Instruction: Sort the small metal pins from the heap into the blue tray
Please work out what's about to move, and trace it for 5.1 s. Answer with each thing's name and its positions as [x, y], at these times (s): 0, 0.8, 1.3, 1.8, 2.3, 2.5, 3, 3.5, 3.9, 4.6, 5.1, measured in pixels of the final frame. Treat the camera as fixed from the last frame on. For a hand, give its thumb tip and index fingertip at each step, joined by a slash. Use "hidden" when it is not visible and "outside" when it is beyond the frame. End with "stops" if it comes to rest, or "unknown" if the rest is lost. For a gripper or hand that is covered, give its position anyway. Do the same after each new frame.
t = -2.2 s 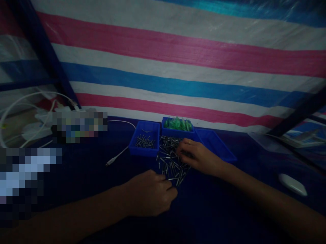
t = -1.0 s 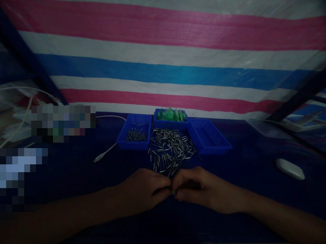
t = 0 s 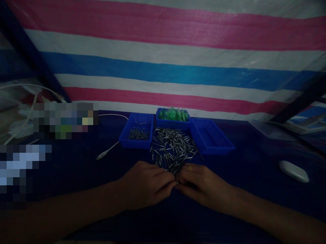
small metal pin: [177, 182] [176, 178] [176, 173] [175, 172] [172, 163] [146, 130] hidden hidden hidden hidden hidden
left hand: [172, 183]/[170, 183] [171, 180]/[169, 182] [173, 176]/[174, 173] [169, 174]/[169, 175] [165, 164]/[166, 165] [141, 136]/[139, 135] [149, 152]/[144, 155] [155, 170]/[151, 171] [159, 167]/[158, 163] [163, 181]/[161, 180] [168, 185]/[163, 186]
right hand: [178, 186]/[178, 189] [179, 183]/[179, 182] [178, 178]/[178, 181] [180, 175]/[176, 176] [183, 179]/[175, 173] [181, 163]/[175, 163] [162, 141]/[162, 144] [161, 142]/[161, 144] [169, 155]/[166, 157] [182, 183]/[180, 189] [180, 186]/[178, 189]

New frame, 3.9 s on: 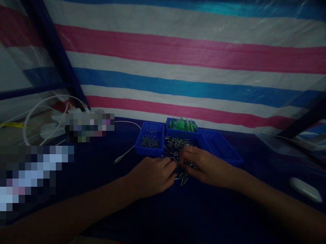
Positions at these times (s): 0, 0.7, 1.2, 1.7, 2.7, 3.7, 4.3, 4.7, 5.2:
small metal pin: hidden [187, 189] [188, 193] [187, 189] [187, 183] [185, 184] [187, 182] [193, 194] [189, 181]
left hand: [175, 174]/[173, 171] [177, 188]/[174, 187] [182, 192]/[177, 192] [184, 191]/[179, 197] [187, 188]/[186, 187] [184, 186]/[183, 186] [184, 184]/[184, 183] [190, 198]/[195, 193] [186, 183]/[188, 181]
right hand: [184, 164]/[181, 166] [196, 191]/[194, 196] [194, 194]/[192, 196] [196, 198]/[190, 194] [192, 187]/[192, 189] [192, 187]/[191, 189] [192, 185]/[190, 188] [193, 191]/[193, 197] [193, 184]/[190, 186]

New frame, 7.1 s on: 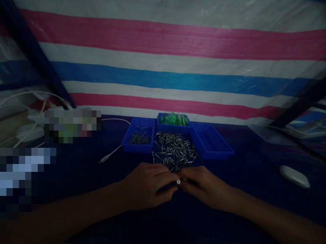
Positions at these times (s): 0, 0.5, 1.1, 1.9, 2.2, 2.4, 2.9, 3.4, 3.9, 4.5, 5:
small metal pin: [179, 182] [175, 182] [145, 138] hidden hidden hidden hidden hidden hidden hidden hidden
left hand: [175, 187]/[178, 181] [170, 184]/[168, 187] [145, 140]/[139, 142] [155, 172]/[152, 173] stops
right hand: [179, 184]/[179, 189] [181, 183]/[179, 183] [181, 184]/[177, 182] [177, 153]/[176, 155] [164, 137]/[164, 139] [164, 138]/[164, 139] [165, 138]/[164, 138] [166, 138]/[164, 139] [164, 141]/[164, 139] [165, 141]/[165, 140] [164, 146]/[167, 145]

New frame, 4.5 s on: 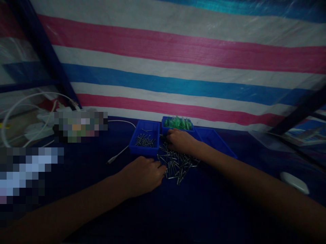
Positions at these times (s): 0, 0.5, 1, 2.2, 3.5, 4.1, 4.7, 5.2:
small metal pin: hidden hidden hidden hidden [186, 179] [183, 191] [184, 192] [184, 189]
left hand: [161, 176]/[159, 175] [161, 175]/[159, 175] [162, 176]/[160, 176] [165, 179]/[162, 177] [177, 188]/[176, 185] [178, 193]/[173, 193] [181, 193]/[179, 193] [179, 189]/[180, 190]
right hand: [171, 144]/[170, 143] [169, 149]/[172, 148] [173, 147]/[174, 148] [192, 152]/[192, 154] [193, 181]/[192, 183] [190, 192]/[191, 196] [188, 191]/[189, 194] [188, 192]/[187, 188]

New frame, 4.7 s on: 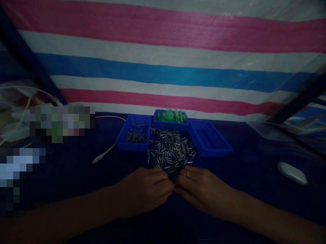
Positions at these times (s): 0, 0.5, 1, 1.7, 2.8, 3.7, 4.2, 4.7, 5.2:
small metal pin: [173, 191] [173, 188] [172, 187] [174, 186] [176, 190] [174, 187] [175, 191] [162, 159] hidden
left hand: [169, 192]/[168, 192] [167, 189]/[168, 190] [169, 190]/[165, 188] [170, 186]/[167, 186] [172, 190]/[168, 192] [170, 188]/[171, 188] [168, 187]/[165, 191] [158, 161]/[159, 159] [146, 146]/[144, 143]
right hand: [177, 190]/[178, 192] [177, 190]/[177, 186] [177, 191]/[177, 192] [178, 190]/[178, 192] [177, 200]/[181, 200] [178, 189]/[178, 193] [180, 199]/[173, 194] [182, 182]/[174, 177] [188, 175]/[183, 173]

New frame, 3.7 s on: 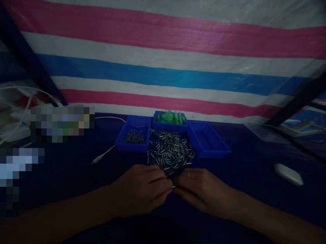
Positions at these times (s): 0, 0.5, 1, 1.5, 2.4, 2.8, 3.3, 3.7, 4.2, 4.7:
small metal pin: [174, 187] [175, 192] [162, 160] hidden hidden hidden hidden hidden hidden hidden
small metal pin: hidden hidden hidden hidden hidden hidden hidden [174, 189] [172, 182] [174, 190]
left hand: [169, 189]/[170, 188] [168, 188]/[165, 191] [158, 162]/[159, 160] [146, 147]/[144, 144] [158, 192]/[156, 193] [158, 194]/[155, 193] [160, 190]/[156, 189] [166, 191]/[163, 189] [166, 184]/[164, 185] [171, 199]/[168, 193]
right hand: [177, 190]/[177, 194] [179, 199]/[172, 195] [181, 183]/[174, 178] [187, 175]/[182, 174] [185, 178]/[183, 181] [188, 184]/[179, 183] [186, 186]/[183, 191] [179, 192]/[179, 194] [178, 188]/[177, 189] [178, 189]/[181, 195]

